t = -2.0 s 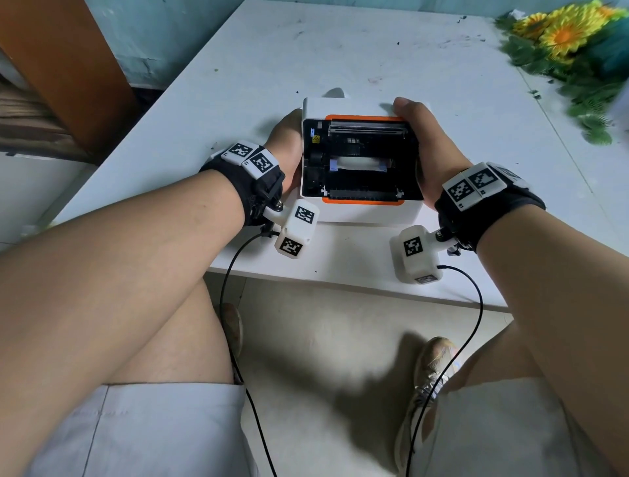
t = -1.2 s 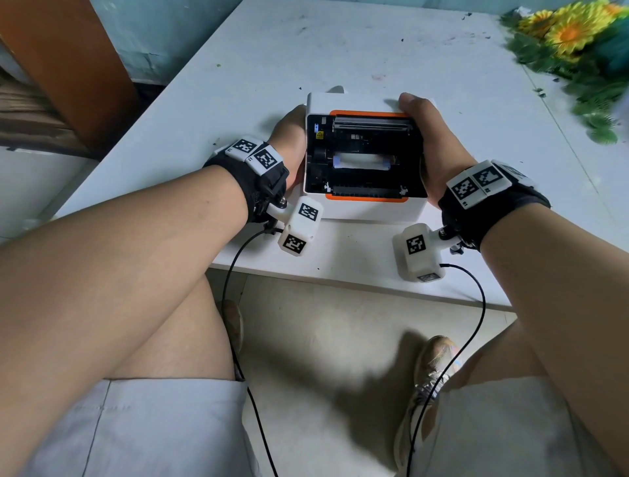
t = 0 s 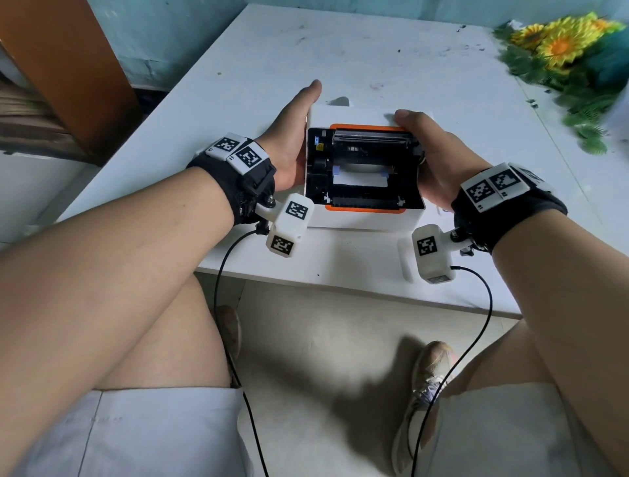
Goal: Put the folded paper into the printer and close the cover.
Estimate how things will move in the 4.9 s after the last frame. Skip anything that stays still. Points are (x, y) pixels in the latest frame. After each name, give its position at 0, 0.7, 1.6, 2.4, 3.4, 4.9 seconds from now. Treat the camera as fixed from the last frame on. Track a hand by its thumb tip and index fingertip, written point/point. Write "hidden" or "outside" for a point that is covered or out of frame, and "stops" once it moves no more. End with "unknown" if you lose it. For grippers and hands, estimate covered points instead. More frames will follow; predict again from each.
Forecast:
white label printer with orange trim: (365, 169) (364, 170) (358, 171) (359, 172) (359, 171) (358, 184)
folded white label paper: (361, 176) (360, 179) (355, 180) (355, 184) (355, 185) (354, 194)
left hand: (321, 89)/(350, 115) (328, 99)/(345, 120) (324, 96)/(332, 123) (330, 96)/(338, 124) (324, 97)/(336, 125) (332, 103)/(348, 152)
right hand: (396, 117)/(384, 136) (388, 120)/(381, 135) (377, 136)/(374, 137) (380, 132)/(373, 135) (381, 128)/(371, 134) (383, 169)/(380, 138)

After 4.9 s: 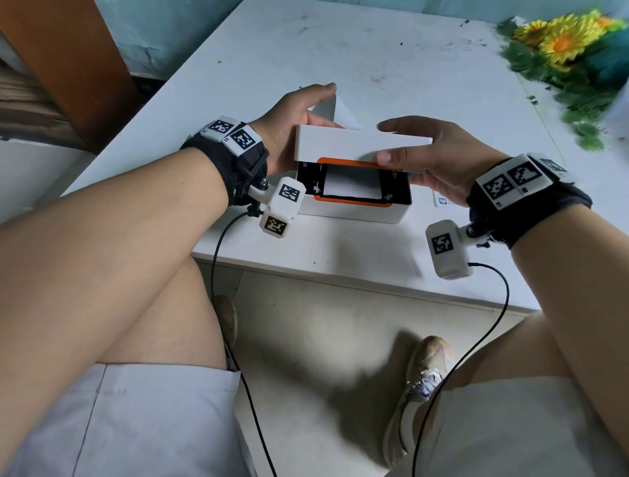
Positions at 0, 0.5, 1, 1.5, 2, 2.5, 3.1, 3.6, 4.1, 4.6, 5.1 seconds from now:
white label printer with orange trim: (356, 173) (355, 175) (354, 163) (354, 154) (354, 158) (355, 156) (355, 158) (354, 159) (335, 164) (311, 168) (313, 168)
folded white label paper: (352, 183) (356, 190) (338, 104) (338, 104) (352, 165) (352, 174) (355, 168) (354, 166) (337, 179) (306, 182) (306, 185)
left hand: (332, 92)/(347, 142) (340, 113)/(337, 141) (339, 142)/(322, 128) (320, 88)/(319, 113) (319, 92)/(333, 120) (324, 105)/(329, 125) (319, 111)/(319, 124) (318, 118)/(305, 118) (297, 110)/(298, 131) (276, 109)/(275, 129) (275, 115)/(266, 130)
right hand: (381, 158)/(379, 128) (378, 179)/(373, 135) (366, 183)/(386, 124) (368, 171)/(390, 117) (372, 132)/(382, 134) (378, 115)/(374, 127) (379, 120)/(378, 126) (379, 121)/(379, 126) (356, 135)/(367, 129) (320, 140)/(343, 129) (320, 149)/(338, 135)

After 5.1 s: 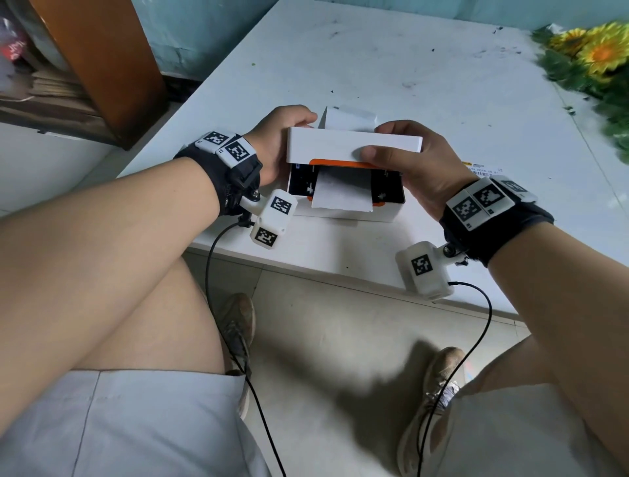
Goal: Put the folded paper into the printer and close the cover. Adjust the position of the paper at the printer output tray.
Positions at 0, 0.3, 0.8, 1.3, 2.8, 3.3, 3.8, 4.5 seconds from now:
white label printer with orange trim: (350, 173) (349, 172) (349, 175) (349, 172) (356, 156) (361, 140) stops
folded white label paper: (343, 190) (342, 189) (346, 200) (347, 208) (355, 195) (356, 195) (350, 191) (348, 187)
left hand: (313, 120)/(305, 134) (312, 122)/(300, 132) (323, 124)/(328, 137) (328, 129)/(328, 121) (341, 152)/(293, 149) (319, 156)/(320, 185) (338, 169)/(334, 170) (339, 166)/(331, 172)
right hand: (360, 155)/(376, 142) (367, 153)/(372, 141) (369, 167)/(372, 138) (354, 190)/(376, 134) (366, 193)/(375, 190) (368, 201)/(380, 200) (366, 198)/(378, 197) (388, 156)/(390, 169)

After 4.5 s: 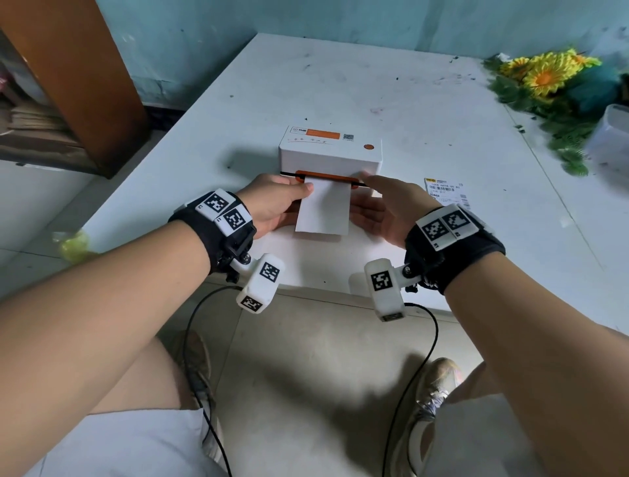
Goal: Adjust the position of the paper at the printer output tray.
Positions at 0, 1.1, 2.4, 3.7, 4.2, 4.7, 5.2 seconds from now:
left hand: (313, 188)/(308, 193) (315, 194)/(313, 188) (314, 191)/(312, 187) (316, 201)/(306, 191) stops
right hand: (357, 178)/(360, 189) (349, 209)/(351, 200) (348, 208)/(352, 201) (361, 148)/(356, 177) stops

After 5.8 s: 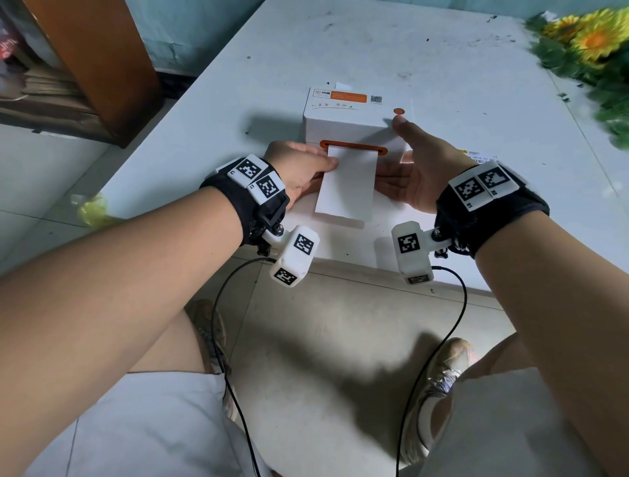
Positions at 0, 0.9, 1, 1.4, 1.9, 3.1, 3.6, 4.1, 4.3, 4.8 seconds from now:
white label printer with orange trim: (355, 127) (353, 128) (349, 126) (338, 129) (339, 126) stops
folded white label paper: (348, 184) (336, 184) (336, 184) (336, 184) (336, 184) (332, 182) (331, 181) (333, 181) stops
left hand: (338, 169)/(327, 160) (316, 100)/(307, 130) (310, 98)/(304, 127) (301, 103)/(293, 134) (308, 100)/(296, 128) (318, 156)/(305, 136) (312, 173)/(310, 137) (317, 154)/(311, 135) (316, 156)/(310, 137) (315, 147)/(306, 140)
right hand: (392, 120)/(381, 150) (397, 114)/(387, 158) (392, 115)/(381, 155) (379, 120)/(372, 150) (379, 119)/(377, 151) (350, 169)/(360, 161) (349, 169)/(359, 162) (348, 165)/(358, 165) (346, 162)/(361, 158) (350, 168)/(361, 158)

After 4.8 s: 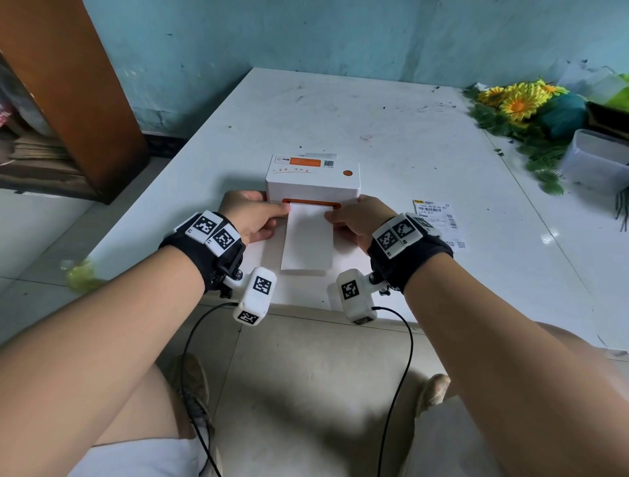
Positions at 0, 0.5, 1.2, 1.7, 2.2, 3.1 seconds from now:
white label printer with orange trim: (313, 185) (314, 189) (313, 189) (316, 188) (322, 194) (322, 184)
folded white label paper: (308, 237) (315, 242) (315, 239) (315, 238) (308, 245) (323, 228)
left hand: (289, 205)/(282, 200) (294, 190)/(275, 164) (294, 194)/(277, 167) (281, 189)/(275, 181) (306, 192)/(301, 186) (294, 206)/(292, 208)
right hand: (322, 221)/(331, 212) (325, 226)/(331, 208) (323, 218)/(331, 210) (330, 231)/(332, 213) (340, 250)/(345, 216) (354, 232)/(346, 236)

